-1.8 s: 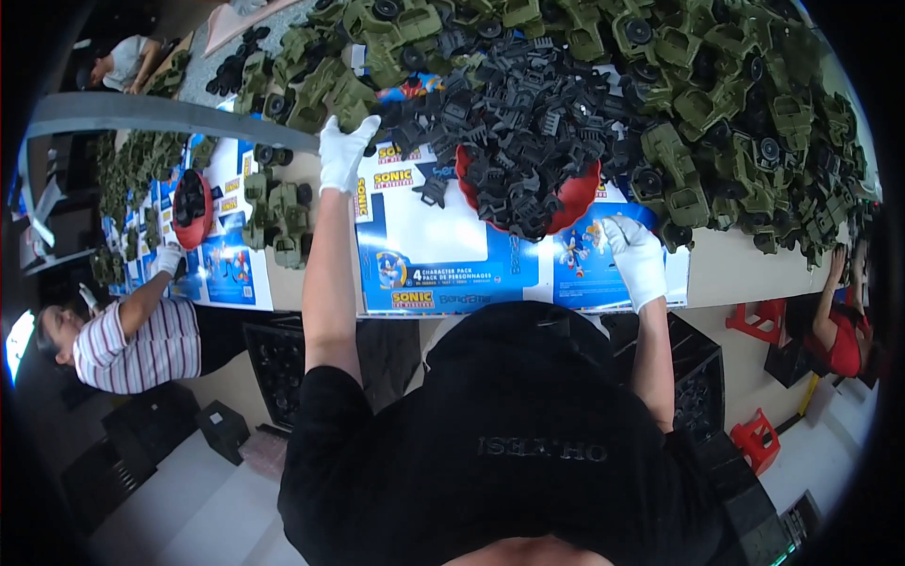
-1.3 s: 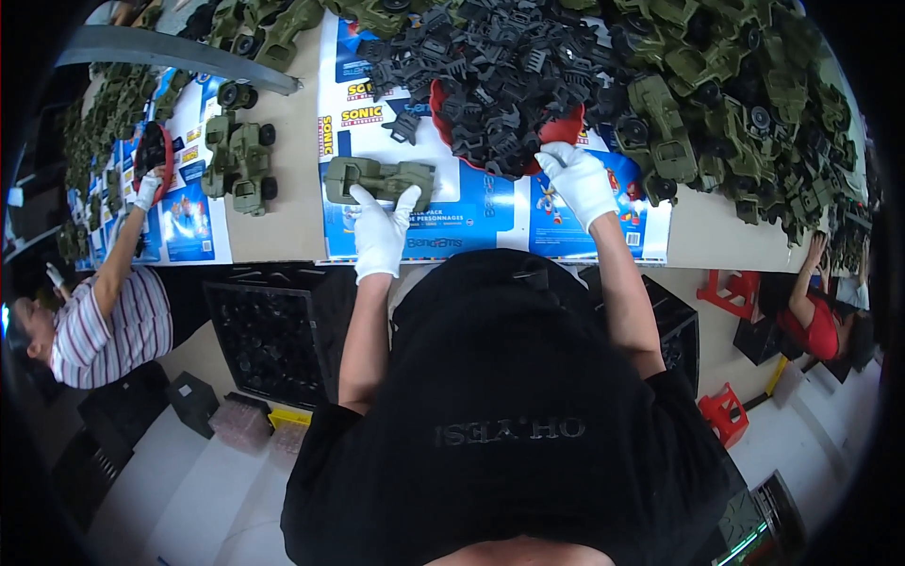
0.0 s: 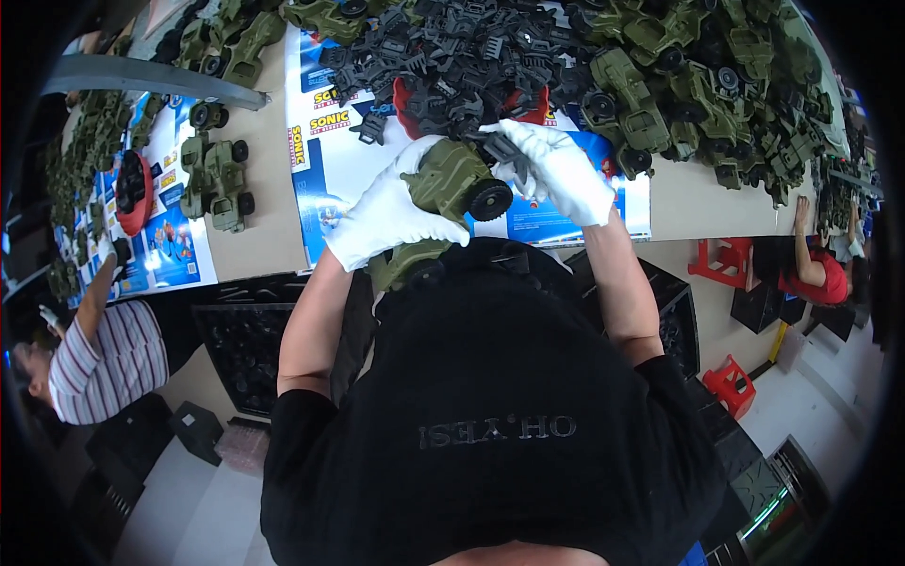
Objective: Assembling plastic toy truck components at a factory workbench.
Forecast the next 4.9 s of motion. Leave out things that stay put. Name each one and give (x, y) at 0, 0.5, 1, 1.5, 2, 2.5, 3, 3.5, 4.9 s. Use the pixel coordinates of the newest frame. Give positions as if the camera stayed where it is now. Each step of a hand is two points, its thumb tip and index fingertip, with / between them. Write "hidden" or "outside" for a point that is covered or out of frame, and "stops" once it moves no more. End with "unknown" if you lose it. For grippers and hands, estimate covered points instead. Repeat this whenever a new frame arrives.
green toy truck: (436, 209) (443, 229) (436, 242) (449, 248) (513, 236) (557, 260) (574, 230) (497, 203) (677, 213)
black plastic grille: (506, 151) (500, 151) (492, 158) (501, 174) (520, 186) (546, 258) (543, 237) (423, 105) hidden
left hand: (468, 240)/(447, 143) (488, 236)/(447, 151) (486, 245)/(477, 173) (487, 258)/(475, 196) (479, 258)/(492, 169) (480, 257)/(533, 226) (471, 215)/(510, 206) (447, 183)/(459, 146) (600, 219)/(590, 186)
right hand: (512, 128)/(489, 131) (501, 141)/(478, 141) (503, 156)/(487, 148) (511, 193)/(489, 173) (487, 144)/(466, 171) (521, 164)/(527, 214) (576, 143)/(507, 188) (583, 138)/(519, 137) (654, 225)/(644, 210)

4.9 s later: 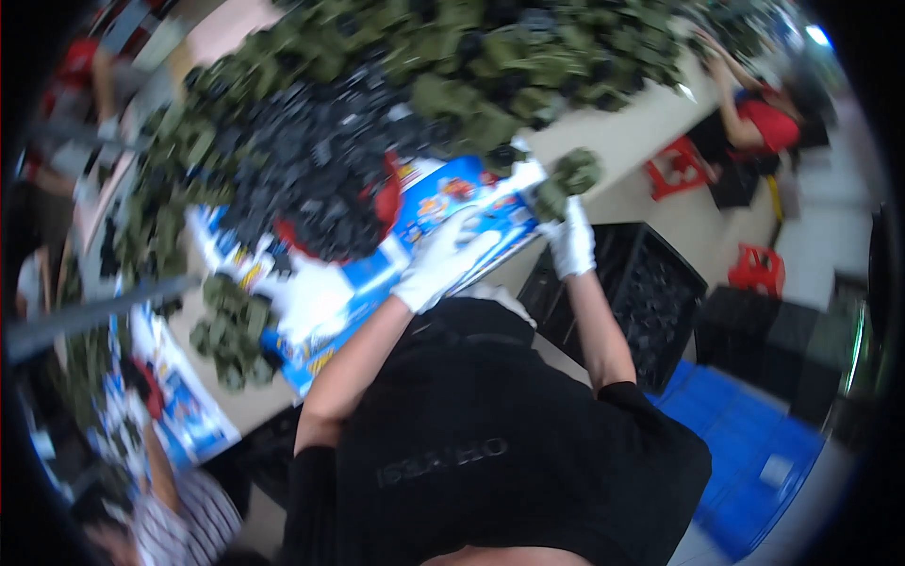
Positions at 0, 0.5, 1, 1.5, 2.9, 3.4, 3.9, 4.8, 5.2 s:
green toy truck: (566, 184) (624, 141) stops
green toy truck: (238, 307) (231, 299) (308, 323) (286, 329) (313, 344) (302, 354) (309, 359) (315, 343) (293, 374)
black plastic grille: hidden hidden hidden hidden (377, 248) (374, 213) (370, 220) (339, 224) (323, 268)
left hand: (494, 237)/(479, 209) (256, 289)/(225, 293) (308, 292)/(253, 313) (297, 300)/(279, 288) (376, 345)/(351, 252) (358, 301)/(351, 254) (368, 297)/(365, 259) (367, 296)/(324, 234) (314, 329)/(319, 236)
right hand: (573, 198)/(560, 190) (588, 192)/(582, 188) (456, 199)/(452, 194) (389, 153)/(395, 139) (401, 258)/(359, 235) (388, 204)/(367, 200) (391, 220)/(367, 211) (361, 274)/(350, 207) (353, 348)/(330, 241)

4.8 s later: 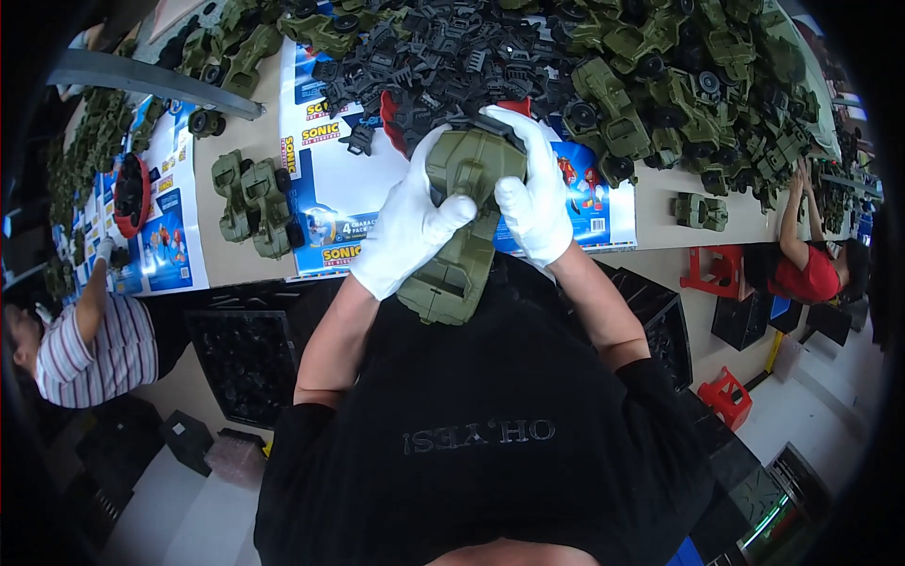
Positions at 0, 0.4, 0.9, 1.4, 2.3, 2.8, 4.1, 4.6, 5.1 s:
green toy truck: (461, 219) (437, 239) (455, 227) (459, 186) (642, 160) (605, 179) (747, 252) (788, 194) hidden
black plastic grille: (481, 126) (447, 156) (471, 134) (426, 143) (656, 95) (622, 108) hidden hidden hidden
left hand: (485, 208)/(444, 128) (413, 211)/(442, 127) (430, 166)/(452, 115) (441, 170)/(478, 148) (610, 153)/(622, 147) (561, 165)/(590, 177) (621, 214)/(625, 200) (559, 191)/(560, 183) (557, 207)/(559, 200)
right hand: (476, 185)/(495, 118) (433, 254)/(470, 135) (457, 183)/(488, 120) (523, 212)/(547, 164) (576, 271)/(669, 245) (653, 229)/(716, 200) (726, 270)/(725, 265) (720, 233)/(712, 245) (685, 215)/(713, 223)

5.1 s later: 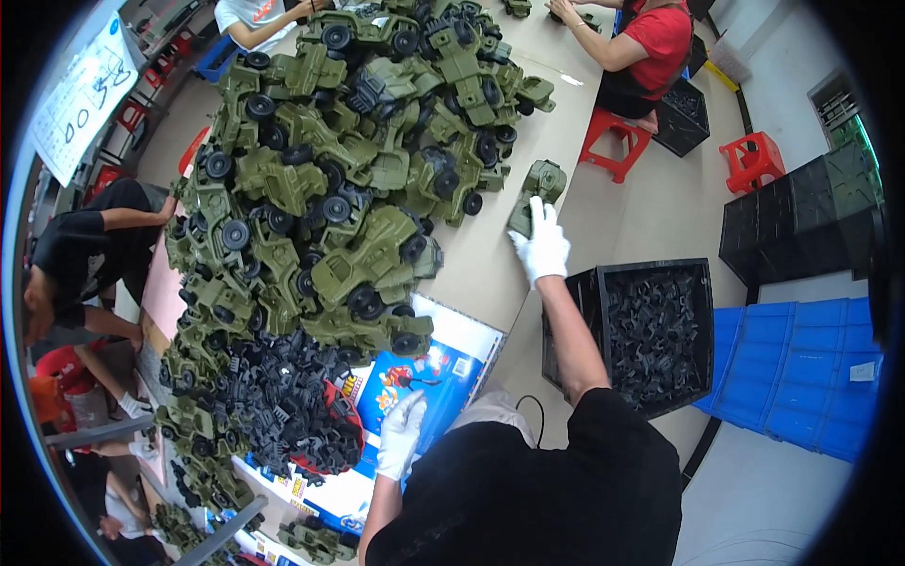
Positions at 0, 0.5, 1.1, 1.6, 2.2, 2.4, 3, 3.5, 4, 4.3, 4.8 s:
green toy truck: (536, 198) (552, 95) hidden hidden hidden hidden hidden hidden hidden hidden hidden
green toy truck: (324, 543) (324, 543) (324, 543) (328, 531) (387, 506) (398, 488) (365, 508) (362, 531) (370, 532) stops
black plastic grille: hidden hidden hidden hidden hidden hidden (346, 388) (342, 476) (338, 463) (340, 468) (337, 471)
left hand: (422, 405)/(421, 393) (407, 417)/(407, 406) (414, 461)/(411, 452) (337, 527)/(331, 539) (389, 512)/(362, 490) (404, 508)/(378, 471) (378, 512)/(337, 482) (372, 537)/(325, 494) (369, 539)/(331, 494) (366, 533)/(336, 491) (359, 531)/(345, 493)
right hand: (515, 233)/(537, 197) (551, 142)/(574, 118) (539, 170)/(532, 169) (433, 374)/(423, 369) (376, 442)/(371, 435) (363, 411)/(354, 396) (350, 415)/(339, 386) (309, 496)/(316, 481) (296, 461)/(318, 479) (301, 469)/(325, 481) (303, 479)/(323, 486)

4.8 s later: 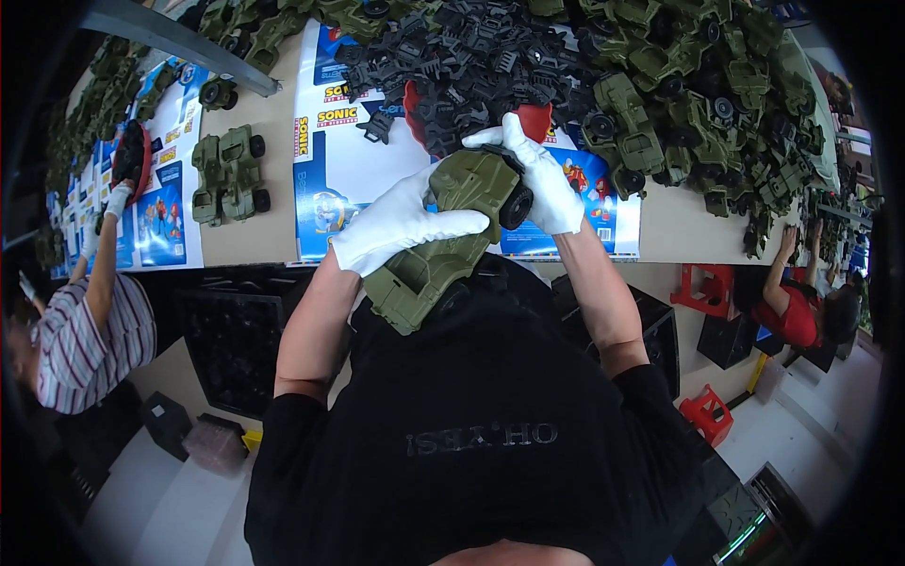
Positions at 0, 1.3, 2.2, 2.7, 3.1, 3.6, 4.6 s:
green toy truck: (444, 238) (437, 294) (311, 199) (326, 208) (319, 186) stops
green toy truck: (242, 173) (242, 173) (242, 173) (242, 168) (284, 188) (338, 224) (377, 236)
black plastic grille: (498, 153) (467, 165) (415, 133) (359, 176) (351, 170) stops
black plastic grille: hidden hidden hidden hidden hidden (383, 122) (419, 128)
left hand: (486, 223)/(477, 176) (427, 163)/(460, 147) (434, 208)/(383, 122) (262, 188)/(224, 189) (271, 228)/(259, 196) (322, 176)/(266, 188) (402, 217)/(384, 138)
right hand: (518, 114)/(466, 141) (466, 199)/(482, 151) (420, 188)/(438, 105) (392, 203)/(390, 154) (488, 151)/(501, 133) (403, 116)/(394, 110) (431, 138)/(406, 107)

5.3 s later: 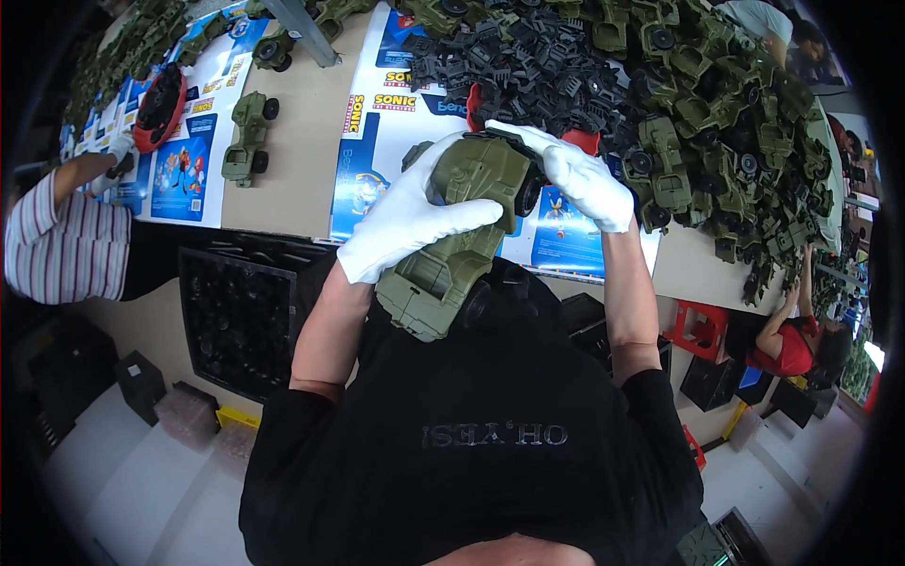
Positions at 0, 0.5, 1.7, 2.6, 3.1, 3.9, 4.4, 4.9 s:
green toy truck: (452, 233) (497, 226) (398, 149) (352, 161) stops
green toy truck: (249, 139) (249, 139) (249, 139) (259, 155) (256, 165) (436, 205) (426, 202) (436, 202)
black plastic grille: (506, 140) (514, 137) (442, 121) (362, 119) (362, 119) hidden hidden hidden
black plastic grille: hidden hidden hidden hidden (431, 77) (510, 120) (476, 105) (499, 105)
left hand: (500, 211)/(485, 145) (508, 211)/(469, 126) (432, 182)/(389, 104) (276, 154)/(251, 160) (265, 151)/(254, 132) (485, 201)/(455, 105) (467, 176)/(448, 110) (484, 181)/(459, 109)
right hand: (531, 149)/(498, 129) (510, 191)/(516, 124) (505, 131)/(503, 106) (465, 89)/(464, 82) (439, 70)/(436, 67) (520, 117)/(501, 119) (492, 122)/(468, 92) (518, 107)/(485, 95)

